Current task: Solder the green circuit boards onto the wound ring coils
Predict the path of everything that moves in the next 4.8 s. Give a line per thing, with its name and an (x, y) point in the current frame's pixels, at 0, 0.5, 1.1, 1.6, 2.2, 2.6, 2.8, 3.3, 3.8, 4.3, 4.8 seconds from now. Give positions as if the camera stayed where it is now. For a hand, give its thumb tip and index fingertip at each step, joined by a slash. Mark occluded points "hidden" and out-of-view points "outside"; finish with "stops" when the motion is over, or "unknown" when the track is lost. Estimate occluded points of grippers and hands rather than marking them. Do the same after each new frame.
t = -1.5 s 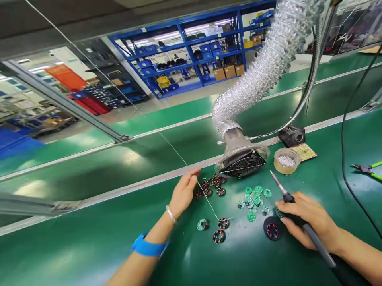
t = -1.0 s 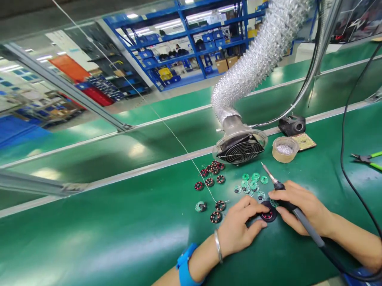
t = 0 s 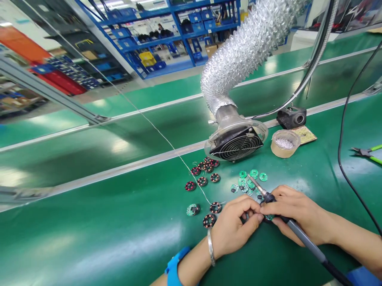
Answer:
soldering iron: (288, 220) (292, 226) (323, 241) (317, 242) (320, 237) (291, 224) (293, 227) (291, 233) (316, 230) (314, 230) (320, 226)
right hand: (277, 216)/(261, 215) (279, 223)/(263, 222) (303, 234)/(286, 221) (303, 238)/(290, 238) (310, 233)/(295, 227) (275, 214)/(262, 210) (277, 217)/(263, 214) (277, 223)/(260, 221) (308, 230)/(291, 226) (304, 227)/(290, 231) (310, 227)/(297, 224)

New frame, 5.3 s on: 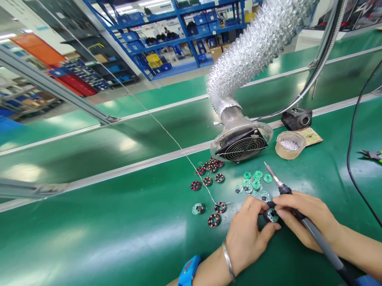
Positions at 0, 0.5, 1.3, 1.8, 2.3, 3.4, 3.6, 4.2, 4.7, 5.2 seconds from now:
soldering iron: (304, 218) (295, 225) (316, 233) (322, 234) (321, 234) (345, 182) (313, 208) (302, 219) (294, 219) (299, 220)
wound ring coil: (270, 217) (270, 218) (272, 215) (272, 215) (272, 215) (272, 215) (272, 215) (277, 217) (271, 216) (248, 247)
green circuit board: (272, 215) (270, 216) (272, 213) (272, 213) (272, 213) (272, 213) (272, 213) (277, 216) (271, 214) (247, 243)
left hand: (275, 227)/(270, 214) (267, 224)/(270, 224) (263, 223)/(265, 228) (262, 224)/(265, 228) (262, 224)/(265, 229) (263, 221)/(266, 227) (264, 221)/(268, 226) (270, 219)/(274, 222) (268, 225)/(276, 221) (250, 251)/(249, 250)
right hand: (284, 212)/(274, 205) (279, 217)/(266, 212) (298, 229)/(279, 213) (307, 233)/(296, 235) (308, 234)/(296, 236) (318, 168)/(314, 157) (294, 198)/(286, 190) (285, 218)/(277, 211) (278, 219)/(270, 212) (283, 220)/(273, 212)

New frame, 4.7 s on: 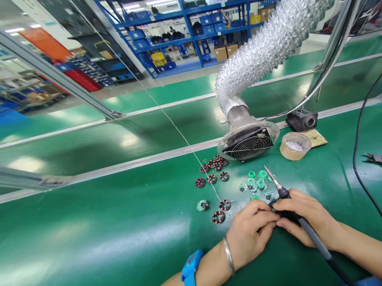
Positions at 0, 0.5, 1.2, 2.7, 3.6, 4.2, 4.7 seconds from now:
wound ring coil: (277, 214) (255, 243) (188, 210) (159, 142) stops
green circuit board: (277, 212) (254, 239) (188, 208) (160, 140) stops
ring coil with green board: (203, 205) (203, 205) (197, 201) (165, 137) stops
wound ring coil: (218, 217) (218, 217) (218, 217) (218, 217) (218, 217) (254, 211) (257, 222)
solder wire: (157, 104) (157, 104) (157, 104) (181, 98) (205, 71) stops
left hand: (273, 223)/(280, 220) (255, 248)/(254, 247) (197, 204)/(197, 197) (227, 188)/(231, 189) (237, 204)/(242, 200) (255, 212)/(252, 190) (258, 231)/(262, 216)
right hand: (282, 218)/(276, 210) (288, 219)/(278, 210) (287, 217)/(276, 211) (291, 206)/(283, 202) (292, 206)/(281, 204) (287, 208)/(278, 204) (289, 206)/(278, 202)

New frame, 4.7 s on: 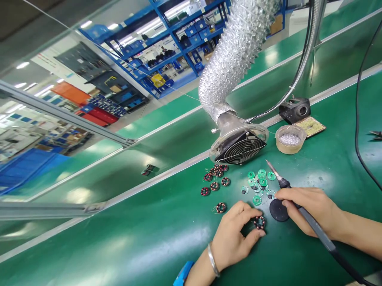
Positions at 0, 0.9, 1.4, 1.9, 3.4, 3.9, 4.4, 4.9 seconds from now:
soldering iron: (301, 209) (295, 221) (301, 202) (296, 212) (296, 205) (298, 210) (297, 213) (300, 214)
wound ring coil: (259, 222) (273, 209) (278, 209) (278, 209) (276, 210) (275, 212) stops
green circuit board: (257, 200) (257, 200) (257, 200) (258, 201) (266, 200) (276, 210) stops
left hand: (263, 230)/(265, 215) (268, 218)/(271, 218) (267, 215)/(270, 220) (256, 204)/(255, 201) (262, 208)/(269, 202) (268, 212)/(271, 214) (269, 214)/(271, 214) (274, 214)/(275, 216)
right hand: (289, 203)/(277, 200) (283, 218)/(273, 218) (290, 208)/(278, 198) (285, 213)/(274, 206) (280, 202)/(270, 201) (281, 213)/(270, 206) (284, 213)/(270, 210) (284, 213)/(271, 210)

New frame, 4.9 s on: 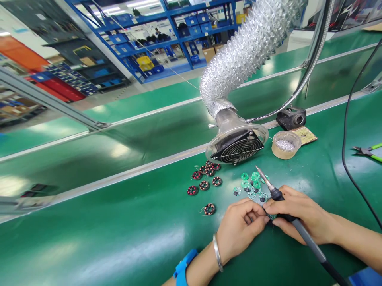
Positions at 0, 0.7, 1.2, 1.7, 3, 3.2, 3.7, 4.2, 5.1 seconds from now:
soldering iron: (294, 219) (308, 234) (323, 249) (322, 250) (322, 241) (315, 224) (293, 220) (293, 229) (318, 229)

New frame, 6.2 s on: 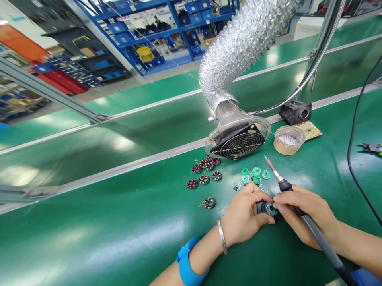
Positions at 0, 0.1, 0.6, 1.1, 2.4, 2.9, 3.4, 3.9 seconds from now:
soldering iron: (303, 214) (298, 217) (295, 218) (294, 223) (323, 224) (293, 220) (300, 211) (295, 215)
left hand: (276, 222)/(273, 209) (274, 221)/(273, 210) (270, 216)/(269, 220) (260, 218)/(263, 224) (262, 217)/(264, 223) (264, 216)/(264, 220) (269, 216)/(272, 215) (266, 221)/(274, 214)
right hand: (284, 207)/(275, 204) (279, 209)/(270, 205) (279, 211)/(267, 208) (282, 216)/(268, 214) (313, 227)/(296, 220) (280, 213)/(267, 210) (283, 212)/(272, 204) (279, 212)/(267, 205)

